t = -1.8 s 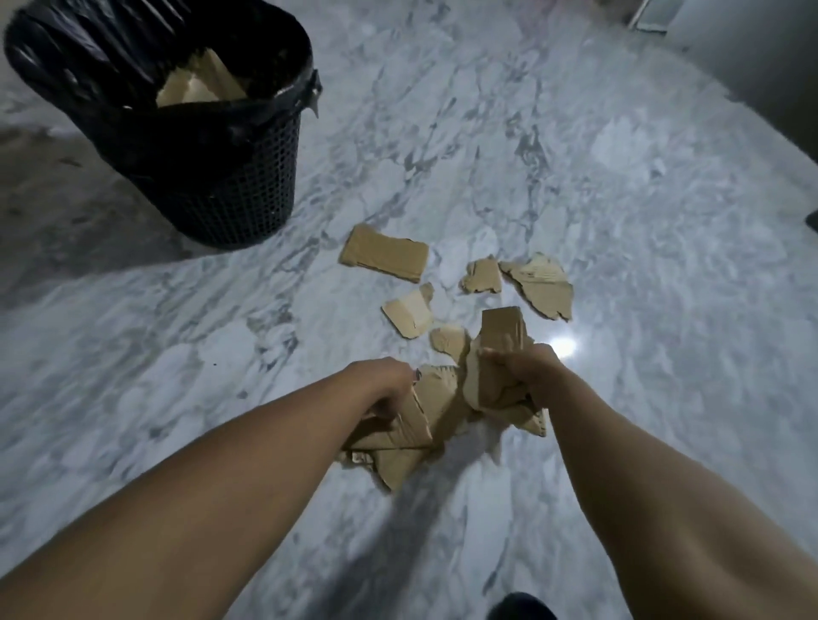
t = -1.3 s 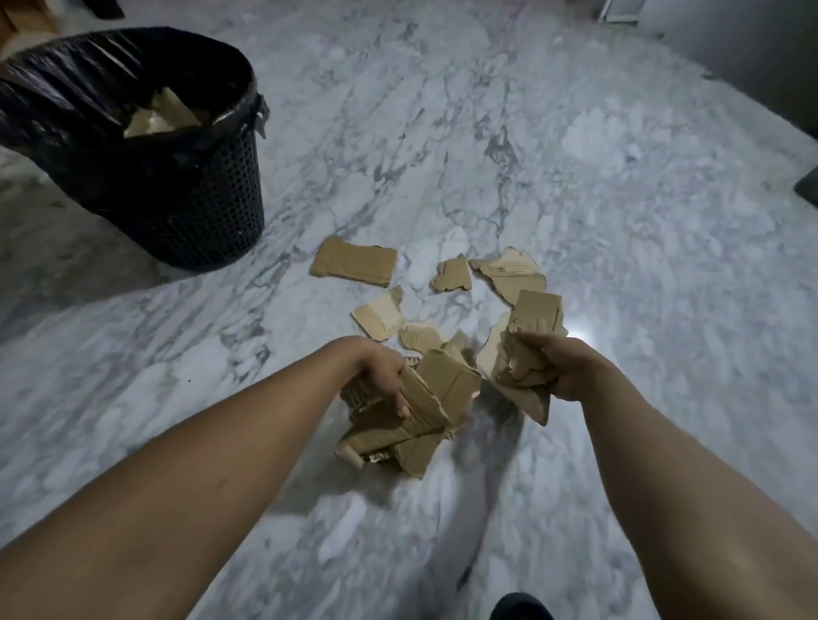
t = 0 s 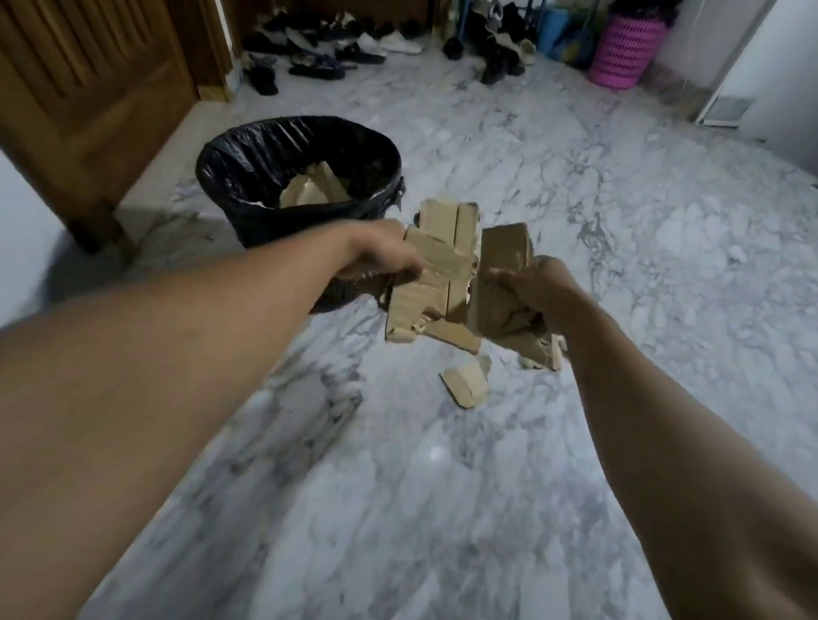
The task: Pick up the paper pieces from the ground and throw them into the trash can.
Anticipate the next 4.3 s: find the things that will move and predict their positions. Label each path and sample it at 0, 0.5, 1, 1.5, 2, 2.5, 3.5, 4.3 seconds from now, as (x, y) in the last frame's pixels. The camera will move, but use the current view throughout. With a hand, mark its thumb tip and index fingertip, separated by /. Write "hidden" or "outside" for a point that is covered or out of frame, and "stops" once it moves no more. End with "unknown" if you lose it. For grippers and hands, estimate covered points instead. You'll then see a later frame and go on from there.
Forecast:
large bunch of cardboard scraps: (431, 271) (296, 173) (270, 174) stops
small bunch of cardboard scraps: (511, 291) (345, 152) (316, 175) stops
rectangular brown cardboard piece: (451, 335) (451, 335) (451, 335) (451, 335) (451, 335) (471, 337) (484, 354) (476, 381)
pale cardboard piece: (467, 382) (467, 382) (467, 382) (485, 373) (500, 364) (460, 343) (468, 362) hidden
large jagged cardboard piece: (596, 362) (596, 362) (596, 362) (596, 362) (600, 349) (601, 339) (593, 357) (518, 397)
left hand: (421, 282)/(412, 278) (266, 103)/(260, 111) (415, 158)/(399, 150) (494, 396)/(479, 371) (513, 377)/(487, 346) (476, 356)/(440, 304) (485, 376)/(436, 330) (443, 394)/(441, 380)
right hand: (484, 269)/(510, 280) (334, 85)/(337, 103) (481, 191)/(486, 195) (578, 384)/(588, 382) (603, 345)/(628, 351) (579, 352)/(629, 345) (579, 361)/(601, 377) (511, 391)/(525, 387)

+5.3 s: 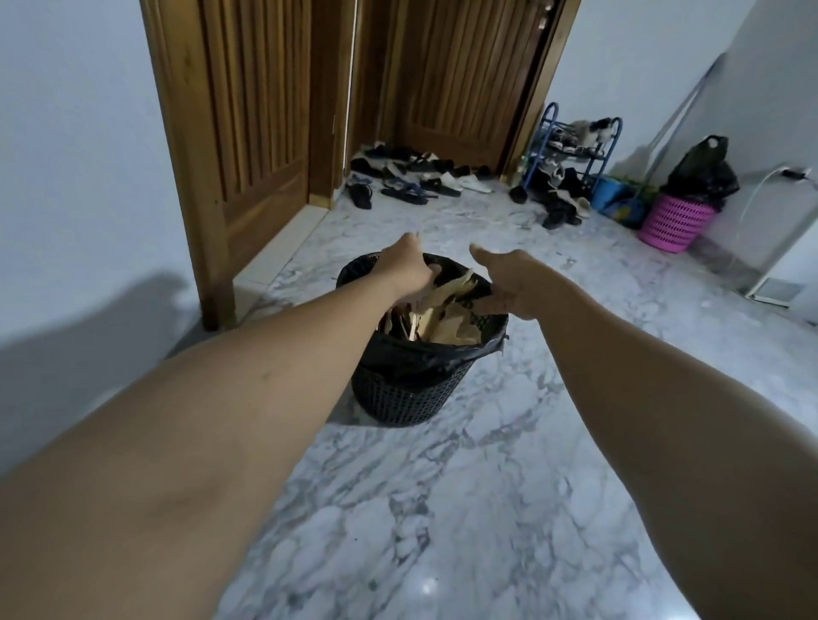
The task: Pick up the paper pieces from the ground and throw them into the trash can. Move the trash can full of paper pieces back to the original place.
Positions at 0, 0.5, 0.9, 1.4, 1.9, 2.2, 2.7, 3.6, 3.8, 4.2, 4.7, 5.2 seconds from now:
black mesh trash can with liner: (415, 343) (418, 340) (488, 385) (507, 387) outside outside outside (690, 28) (697, 45) (748, 69) (776, 101) (776, 138)
rectangular brown cardboard piece: (700, 239) (723, 189) stops
left hand: (436, 266)/(417, 243) (385, 341)/(367, 339) (437, 360)/(429, 367) (476, 411)/(471, 398) outside outside outside outside outside (735, 21)/(726, 18) (769, 56)/(759, 56) (759, 101)/(764, 101)
right hand: (467, 249)/(479, 275) (463, 353)/(462, 352) unknown

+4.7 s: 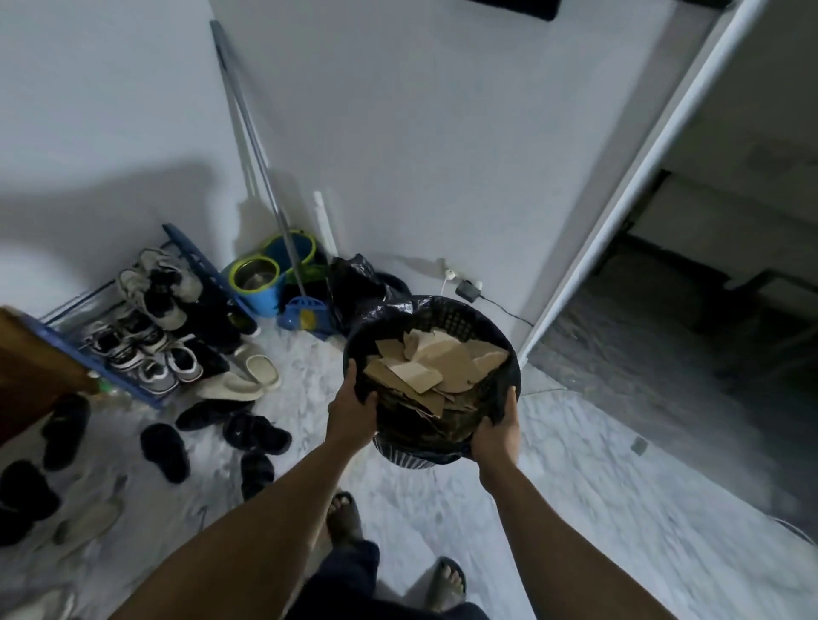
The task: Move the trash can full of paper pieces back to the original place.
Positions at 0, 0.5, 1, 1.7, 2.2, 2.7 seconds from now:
black mesh trash can with liner: (431, 380) (447, 343) (440, 389) (443, 397) (451, 383) (463, 371)
left hand: (375, 389)/(351, 358) (393, 336)/(394, 307) (402, 386)/(403, 365) (415, 423)/(408, 380) (424, 410)/(414, 365) (436, 398)/(426, 353)
right hand: (488, 421)/(510, 381) (472, 398)/(502, 378) (456, 436)/(477, 413) (429, 423)/(474, 426) (434, 420)/(486, 411) (452, 402)/(498, 397)

